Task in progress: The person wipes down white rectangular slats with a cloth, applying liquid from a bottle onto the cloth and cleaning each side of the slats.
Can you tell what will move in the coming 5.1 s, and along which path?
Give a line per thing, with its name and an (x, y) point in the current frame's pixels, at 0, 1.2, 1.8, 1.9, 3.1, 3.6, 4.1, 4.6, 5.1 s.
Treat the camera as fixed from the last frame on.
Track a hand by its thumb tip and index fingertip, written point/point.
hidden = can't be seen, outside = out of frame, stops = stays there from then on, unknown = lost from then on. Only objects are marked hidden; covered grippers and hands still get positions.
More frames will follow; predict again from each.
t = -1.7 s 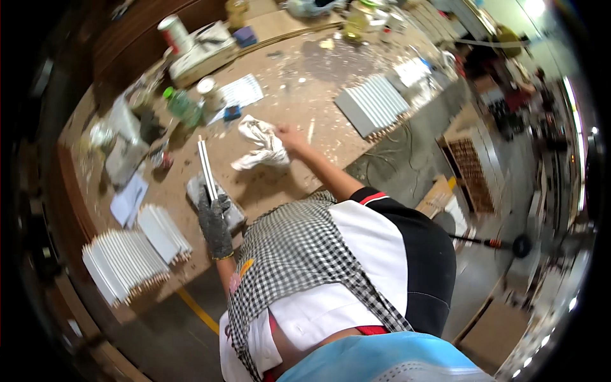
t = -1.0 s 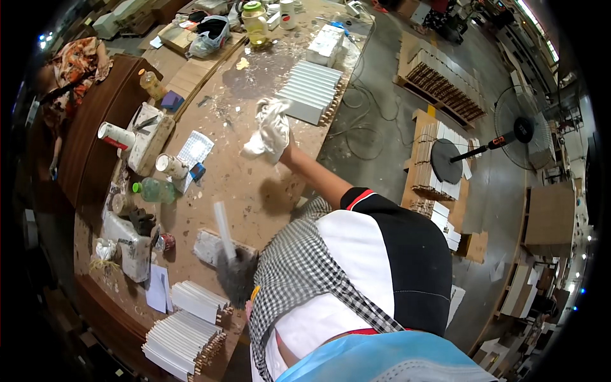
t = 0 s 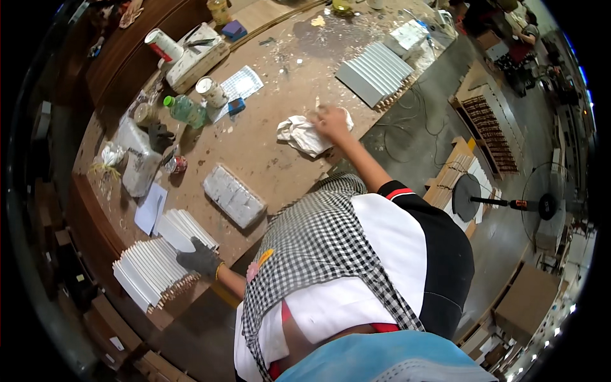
white wiping cloth: (307, 134) (294, 146) stops
white printed plastic bag: hidden hidden hidden hidden hidden hidden (183, 257) (184, 234) (182, 238)
left hand: (192, 239)/(176, 253) (198, 270)/(192, 273) (172, 227)/(166, 226) (174, 222)/(165, 220) (234, 270)/(221, 266) (280, 274)/(274, 271) (286, 264)/(282, 259) (293, 273)/(295, 263) (291, 276)/(294, 267)
right hand: (314, 121)/(318, 114) (244, 191)/(238, 184) (170, 197)/(179, 200) (171, 192)/(179, 196) outside (283, 357)/(294, 356) (190, 255)/(188, 252) (174, 234)/(170, 222) (171, 245)/(165, 233)

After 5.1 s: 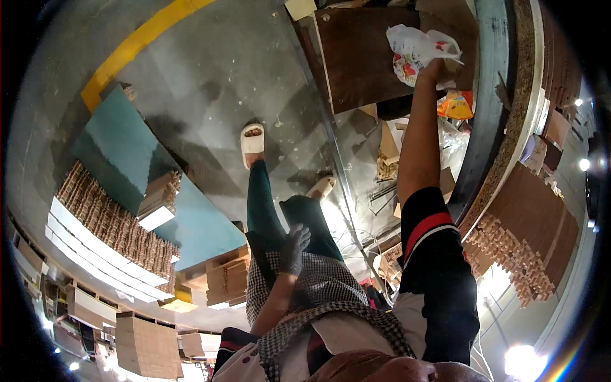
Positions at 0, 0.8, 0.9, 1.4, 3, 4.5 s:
red and white lidded drink cup: hidden (370, 129) (380, 145) (454, 316) (479, 318) (478, 326)
white printed plastic bag: (418, 53) (415, 68) (415, 68) hidden hidden hidden
left hand: (297, 231)/(302, 225) (301, 228)/(305, 221) (300, 223)/(303, 216) (240, 194)/(235, 180) (411, 210)/(421, 229) (418, 217)/(426, 230)
right hand: (438, 41)/(455, 53) (369, 136)/(404, 124) (365, 153)/(406, 136) (418, 311)/(486, 273) (456, 326)/(489, 301) (454, 336)/(490, 309)

